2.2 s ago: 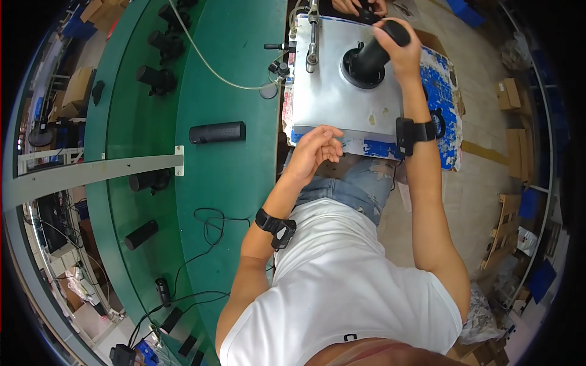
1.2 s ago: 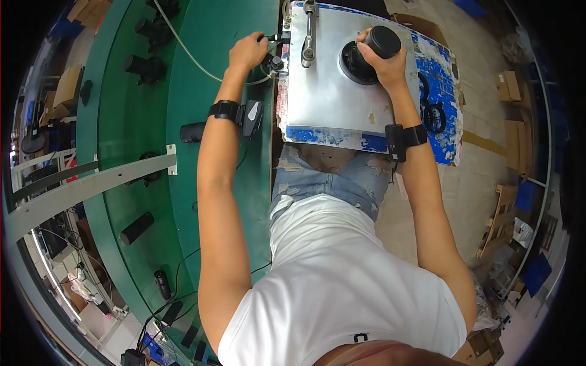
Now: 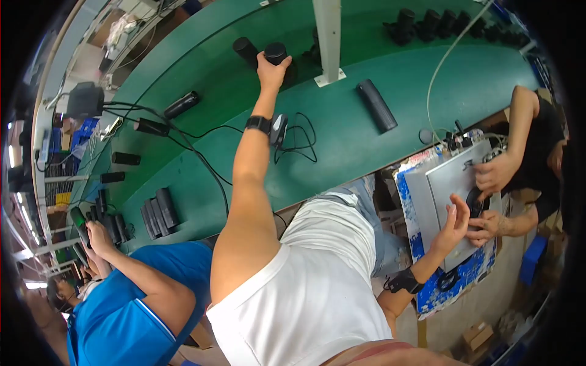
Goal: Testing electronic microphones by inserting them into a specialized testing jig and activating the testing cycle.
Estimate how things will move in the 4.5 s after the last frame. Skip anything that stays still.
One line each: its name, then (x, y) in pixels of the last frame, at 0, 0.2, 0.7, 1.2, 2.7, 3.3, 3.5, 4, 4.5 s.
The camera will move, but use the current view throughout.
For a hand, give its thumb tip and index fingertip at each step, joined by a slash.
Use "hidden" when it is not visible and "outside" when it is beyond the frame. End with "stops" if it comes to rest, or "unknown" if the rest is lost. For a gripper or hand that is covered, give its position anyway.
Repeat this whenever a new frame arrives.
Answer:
black cylindrical microphone: (276, 62) (287, 54) (293, 50) stops
black cylindrical microphone: (246, 51) (246, 51) (257, 58) (368, 192) (503, 244) (488, 208) (487, 210) (486, 210) (510, 231)
left hand: (292, 59)/(271, 52) (297, 46)/(274, 42) (256, 53)/(247, 41) (371, 143)/(382, 142) (412, 216)/(405, 232) (433, 187)/(433, 193) (466, 147)/(466, 148) (458, 131)/(455, 125) (468, 180)/(488, 149)
right hand: (453, 209)/(457, 199) (453, 211)/(455, 203) (453, 211)/(454, 204) (399, 173)/(384, 167) (508, 257)/(517, 248) (493, 197)/(499, 206) (492, 201)/(499, 206) (493, 199)/(498, 205) (525, 226)/(538, 224)

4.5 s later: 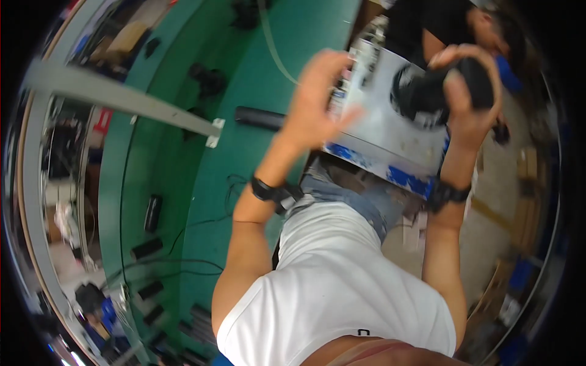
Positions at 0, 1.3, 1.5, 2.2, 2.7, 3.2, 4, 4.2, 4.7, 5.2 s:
black cylindrical microphone: (447, 90) (176, 145) stops
black cylindrical microphone: (153, 213) (152, 209) (153, 205) (149, 182) (392, 140) (402, 167) (414, 174) (413, 177) (426, 186) (421, 91)
left hand: (356, 107)/(345, 65) (167, 203)/(150, 194) (167, 200)/(152, 192) (123, 182)/(127, 182) (355, 129)/(354, 95) (384, 180)/(384, 142) (385, 191)/(390, 158) (387, 192)/(393, 157) (397, 194)/(409, 158) (382, 133)/(382, 125)
right hand: (443, 83)/(456, 62) (408, 130)/(408, 125) (409, 130)/(409, 125) (403, 133)/(403, 127) (410, 164)/(410, 139) (425, 186)/(413, 169) (443, 190)/(439, 160) (443, 196)/(439, 163) (452, 213)/(458, 178) (419, 81)/(426, 76)

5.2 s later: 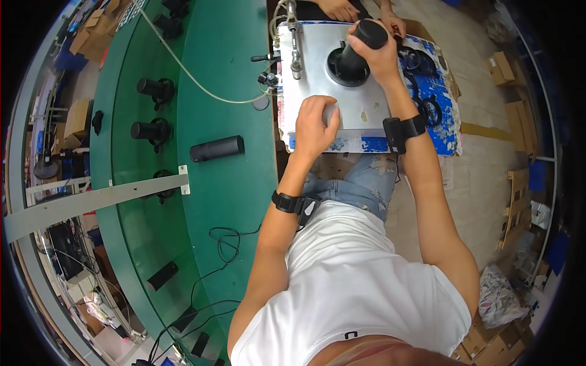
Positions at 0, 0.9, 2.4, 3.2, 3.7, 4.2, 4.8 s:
black cylindrical microphone: (360, 48) (362, 51) (155, 207) stops
black cylindrical microphone: (162, 275) (162, 275) (157, 254) (277, 164) (347, 136) (368, 143) (395, 141)
left hand: (336, 112)/(333, 103) (266, 53)/(258, 53) (149, 258)/(138, 267) (245, 183)/(235, 150) (305, 151)/(324, 148) (344, 178)/(337, 145) (368, 180)/(359, 138)
right hand: (351, 39)/(356, 30) (340, 45)/(358, 34) (346, 136)/(334, 122) (286, 161)/(251, 163) (389, 117)/(352, 95) (413, 147)/(393, 107) (441, 153)/(431, 113)

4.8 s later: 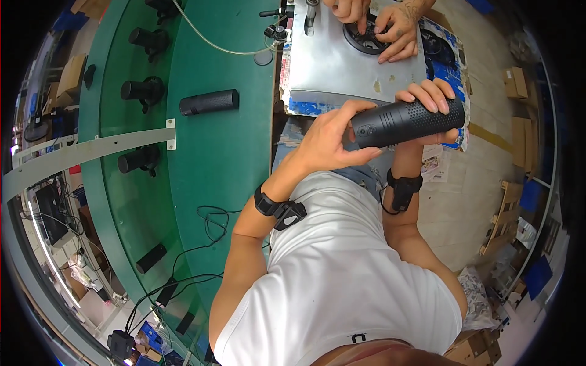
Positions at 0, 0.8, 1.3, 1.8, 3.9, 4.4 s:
black cylindrical microphone: (407, 121) (420, 84) (415, 91) (429, 44) (406, 23) (378, 10)
left hand: (374, 155)/(371, 108) (341, 88)/(342, 79) (349, 88)/(347, 79) (343, 90)/(343, 80) stops
right hand: (456, 143)/(453, 100) (440, 78)/(441, 60) (425, 80)/(432, 59) (435, 43)/(445, 21) (407, 9)/outside (363, 5)/outside

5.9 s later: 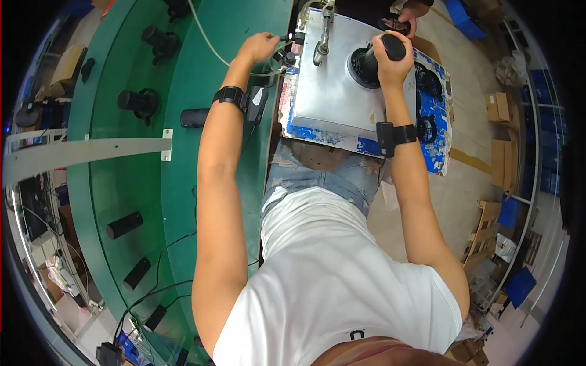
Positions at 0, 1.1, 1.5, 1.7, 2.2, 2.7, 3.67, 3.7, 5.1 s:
black cylindrical microphone: (381, 56) (133, 177) (133, 165) stops
black cylindrical microphone: (125, 225) (125, 225) (122, 220) (131, 228) (277, 170) (376, 147) (371, 145) (371, 145) (382, 60)
left hand: (278, 39)/(270, 35) (122, 176)/(117, 183) (115, 207)/(103, 213) (119, 217)/(116, 222) (249, 155)/(234, 113) (331, 156)/(342, 172) (349, 172)/(346, 149) (350, 172)/(347, 149) (331, 135)/(337, 133)
right hand: (376, 41)/(389, 34) (322, 95)/(320, 88) (321, 97)/(319, 87) (327, 100)/(323, 88) (291, 139)/(254, 145) (420, 153)/(391, 115) (407, 142)/(386, 117) (407, 142)/(386, 118) (374, 53)/(386, 45)

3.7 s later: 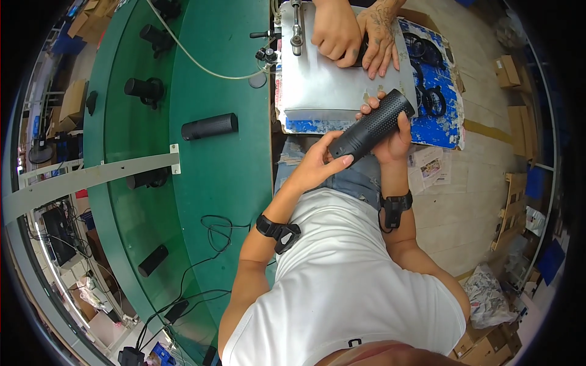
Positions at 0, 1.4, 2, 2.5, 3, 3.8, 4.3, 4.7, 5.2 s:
black cylindrical microphone: (371, 127) (361, 33) (358, 32) (358, 27) (391, 46) (395, 86) (401, 91) (402, 91) (407, 103)
small black valve lever: (258, 35) (258, 35) (262, 36) (262, 37) (251, 48) stops
left hand: (351, 159)/(347, 135) (324, 123)/(331, 120) (260, 29)/(250, 22) (264, 36)/(256, 36) (357, 119)/(312, 29) (366, 155)/(330, 63) (370, 166)/(340, 68) (373, 164)/(340, 72) (364, 155)/(343, 74)
right hand: (406, 116)/(380, 94) (350, 29)/(361, 18) (342, 29)/(354, 19) (341, 23)/(355, 12) (455, 81)/outside (369, 78)/(421, 11) (392, 78)/(436, 23) (381, 86)/(431, 25) (402, 98)/(445, 37)

